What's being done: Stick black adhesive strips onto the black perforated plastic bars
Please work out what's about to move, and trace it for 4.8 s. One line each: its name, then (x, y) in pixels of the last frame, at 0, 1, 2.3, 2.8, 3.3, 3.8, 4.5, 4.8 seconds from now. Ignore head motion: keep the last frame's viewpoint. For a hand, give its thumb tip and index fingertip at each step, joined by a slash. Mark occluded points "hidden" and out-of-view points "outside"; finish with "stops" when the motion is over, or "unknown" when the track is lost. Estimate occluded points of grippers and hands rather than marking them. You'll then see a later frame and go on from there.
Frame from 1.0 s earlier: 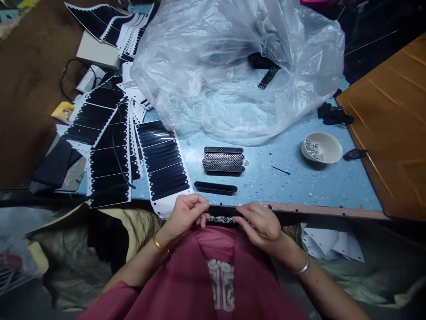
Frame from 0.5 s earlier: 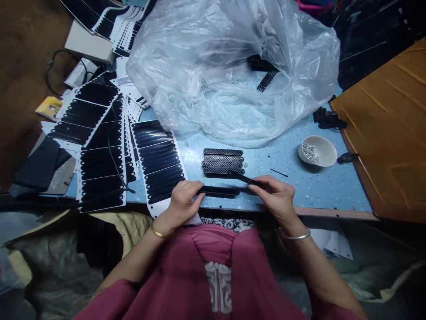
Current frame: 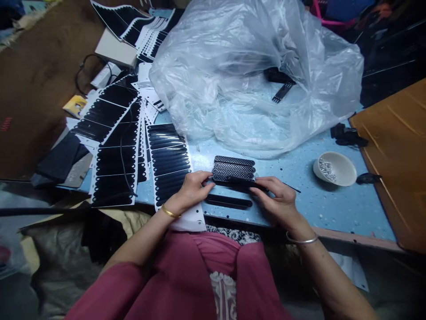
black adhesive strip: (235, 181) (226, 185) (228, 184) (230, 183) (235, 185) (237, 191) (231, 189) (241, 188)
left hand: (212, 183)/(214, 177) (212, 188)/(217, 183) (213, 186)/(218, 187) (213, 186)/(217, 186) (213, 187)/(217, 186) (167, 197)/(165, 202) (199, 202)/(204, 197) (236, 192)/(238, 184)
right hand: (254, 187)/(253, 185) (240, 189)/(238, 187) (241, 189)/(240, 185) (244, 189)/(239, 184) (266, 188)/(263, 185) (229, 224)/(219, 224) (257, 195)/(255, 190) (251, 198)/(250, 187)

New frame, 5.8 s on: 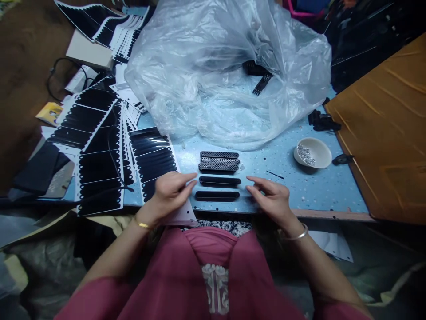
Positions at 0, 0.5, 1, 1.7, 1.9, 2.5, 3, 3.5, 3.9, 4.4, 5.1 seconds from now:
black plastic bar covered with strip: (217, 196) (217, 196) (217, 196) (219, 196) (227, 206) (237, 228) (227, 235) (216, 242) (217, 245) (211, 243) (217, 239)
white backing sheet of black strips: (155, 169) (157, 175) (160, 180) stops
left hand: (194, 183)/(198, 179) (148, 213)/(148, 215) (151, 221)/(150, 217) (207, 203)/(208, 194) (217, 215)/(214, 219) (235, 239)/(234, 204) (226, 251)/(224, 239) (221, 258)/(223, 245) (217, 256)/(216, 245) (219, 260)/(216, 253) (209, 248)/(210, 242)
right hand: (247, 187)/(244, 181) (164, 219)/(157, 215) (172, 223)/(164, 222) (238, 209)/(243, 211) (233, 226)/(237, 218) (242, 259)/(238, 239) (230, 246)/(224, 237) (226, 247)/(228, 260) (223, 238)/(231, 259) (216, 244)/(220, 260) (221, 249)/(220, 250)

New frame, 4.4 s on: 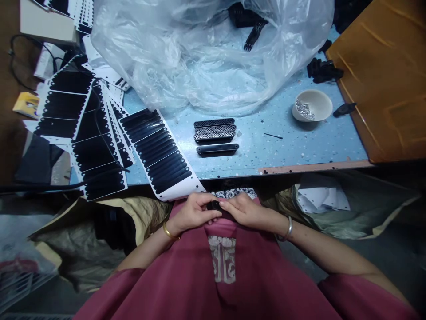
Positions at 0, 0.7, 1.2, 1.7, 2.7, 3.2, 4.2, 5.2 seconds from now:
black plastic bar covered with strip: (216, 206) (221, 201) (219, 201) (223, 195) (218, 161) stops
white backing sheet of black strips: (158, 155) (158, 155) (158, 155) (158, 155) (158, 155) (162, 158) (166, 162) (169, 168)
black adhesive strip: hidden hidden hidden hidden hidden (169, 177) (160, 183) (158, 187)
left hand: (224, 215)/(221, 212) (213, 205)/(214, 202) (214, 208)/(215, 202) (214, 189)/(216, 174) (207, 169)/(201, 168) (157, 189)/(154, 195) (152, 196)/(153, 194) (151, 196)/(153, 192)
right hand: (220, 204)/(226, 217) (224, 205)/(225, 209) (225, 199)/(239, 213) (225, 204)/(222, 199) (233, 164)/(237, 154) (213, 198)/(207, 199) (160, 195)/(162, 187) (155, 185)/(152, 187)

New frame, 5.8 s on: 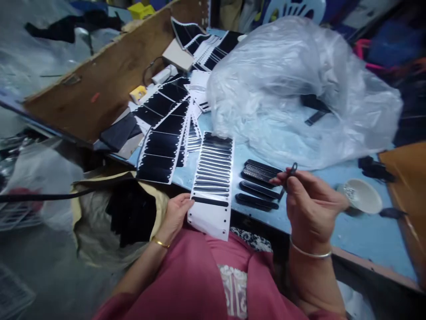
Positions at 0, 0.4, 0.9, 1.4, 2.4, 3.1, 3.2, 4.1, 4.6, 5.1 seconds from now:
white backing sheet of black strips: (213, 184) (216, 173) stops
black adhesive strip: (288, 181) (253, 194) (270, 186) (299, 173) (270, 176) (261, 178) stops
left hand: (196, 201)/(195, 197) (232, 195)/(227, 191) (264, 179)/(254, 183) (252, 169)/(250, 168) (246, 175)/(250, 173) stops
right hand: (286, 178)/(289, 171) (267, 204)/(262, 196) (284, 195)/(278, 191) (309, 187)/(305, 185) (286, 185)/(282, 183) (276, 185)/(271, 180) (275, 185)/(271, 181) stops

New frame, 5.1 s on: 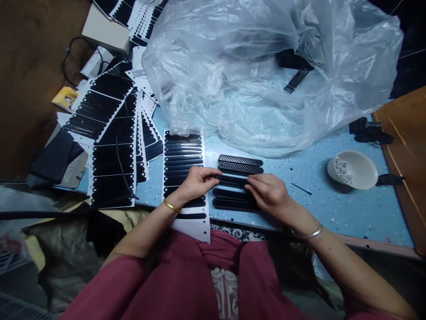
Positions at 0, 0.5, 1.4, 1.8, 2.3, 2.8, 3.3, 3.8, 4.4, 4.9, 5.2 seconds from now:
white backing sheet of black strips: (186, 181) (186, 181) (186, 181) (186, 181) (186, 181) (186, 181) (186, 181) (187, 183) (191, 188) (189, 188) (183, 193)
black adhesive strip: (233, 180) (233, 180) (235, 181) (236, 180) (242, 182) (238, 181) (243, 182) (239, 185) stops
left hand: (219, 181)/(224, 175) (226, 173)/(223, 176) (225, 176)/(224, 176) (225, 177)/(224, 176) (226, 177)/(224, 177) (227, 180)/(223, 180) (228, 179)/(225, 178) (154, 211)/(155, 218) (161, 226)/(164, 220) (162, 228)/(164, 222) (161, 231)/(163, 223)
right hand: (249, 185)/(245, 184) (249, 186)/(244, 184) (249, 184)/(247, 182) (252, 185)/(248, 180) (270, 182)/(265, 183) (248, 177)/(254, 187) (268, 178)/(262, 186) (193, 246)/(184, 244) (176, 220)/(171, 214) (176, 223)/(172, 217) (166, 226)/(167, 218)

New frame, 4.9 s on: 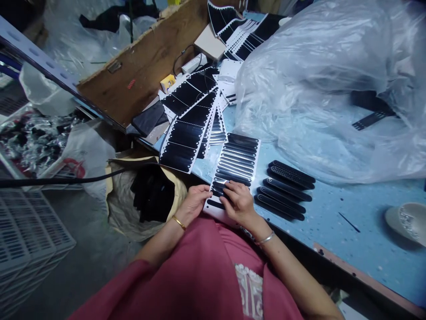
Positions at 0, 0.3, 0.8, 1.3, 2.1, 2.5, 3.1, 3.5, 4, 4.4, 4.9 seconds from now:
black adhesive strip: (222, 191) (224, 192) (231, 186) (316, 213) (285, 186) (282, 184) (282, 179) (280, 182) stops
left hand: (215, 195)/(214, 192) (219, 194)/(218, 190) (218, 194)/(216, 191) (227, 189)/(222, 185) (298, 178)/(286, 182) (277, 174)/(277, 175) (270, 168)/(274, 165) (271, 172)/(276, 168) stops
right hand: (223, 197)/(220, 191) (219, 195)/(219, 189) (232, 182)/(226, 179) (326, 207)/(329, 195) (322, 200)/(318, 190) (317, 194)/(315, 190) (318, 186)/(314, 184) (312, 187)/(307, 184) (307, 184)/(302, 181) stops

